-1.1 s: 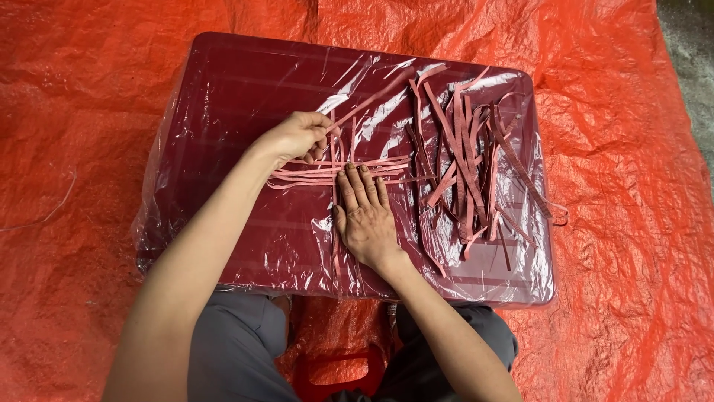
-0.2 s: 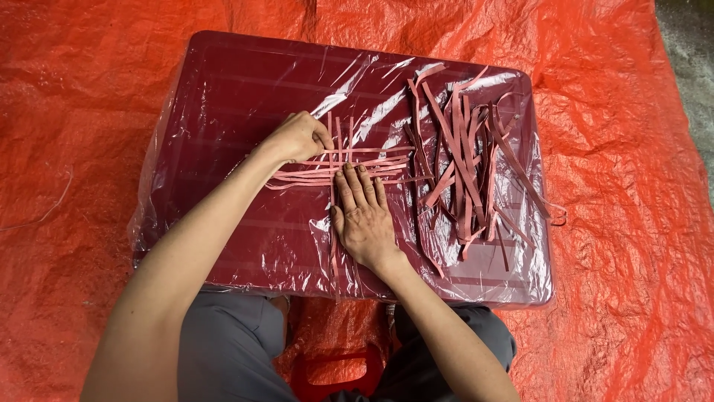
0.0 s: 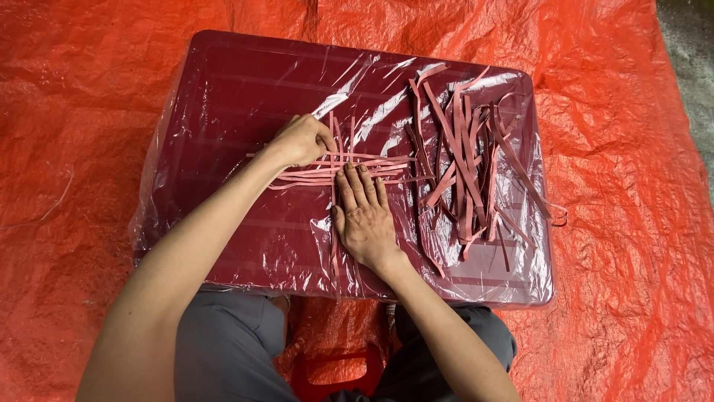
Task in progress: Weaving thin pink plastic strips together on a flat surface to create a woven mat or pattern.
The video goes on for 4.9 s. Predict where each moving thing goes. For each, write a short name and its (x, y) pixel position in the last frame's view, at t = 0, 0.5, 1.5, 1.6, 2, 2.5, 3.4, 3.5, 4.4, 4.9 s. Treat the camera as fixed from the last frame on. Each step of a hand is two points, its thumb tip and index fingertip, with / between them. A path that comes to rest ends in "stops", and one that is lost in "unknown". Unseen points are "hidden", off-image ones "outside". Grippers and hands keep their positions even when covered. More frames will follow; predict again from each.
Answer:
left hand: (322, 152)/(335, 151) (323, 156)/(334, 161) (326, 189)/(333, 170) (327, 187)/(333, 166) (326, 189)/(334, 168) (324, 190)/(335, 167) (325, 190)/(336, 165) (326, 191)/(336, 163) (326, 193)/(333, 170) (332, 190)/(337, 165)
right hand: (335, 208)/(338, 175) (335, 209)/(338, 176) (336, 210)/(340, 177) (336, 210)/(340, 177) (336, 209)/(344, 171) (358, 192)/(360, 161) (353, 192)/(358, 162) (353, 193)/(357, 162) (364, 199)/(350, 167) (346, 195)/(345, 165)

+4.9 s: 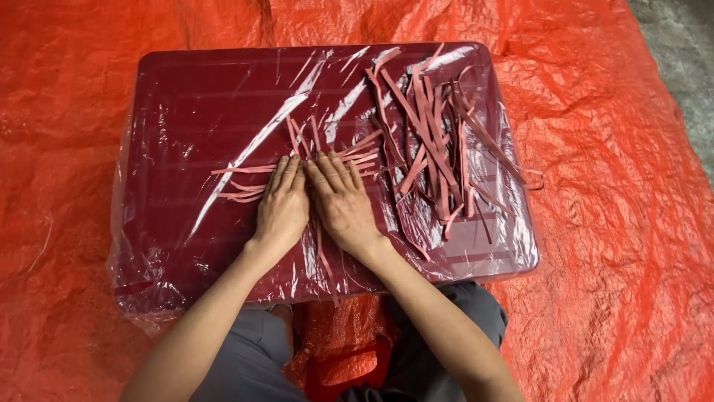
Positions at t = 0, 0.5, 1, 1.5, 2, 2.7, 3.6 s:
left hand: (301, 194)/(301, 168) (304, 193)/(305, 168) (436, 142)/(434, 134) (474, 202)/(476, 202) (475, 193)/(476, 192) (497, 184)/(502, 183) (487, 175)/(499, 165)
right hand: (315, 197)/(308, 166) (315, 200)/(313, 171) (321, 202)/(316, 187) (312, 193)/(314, 173) stops

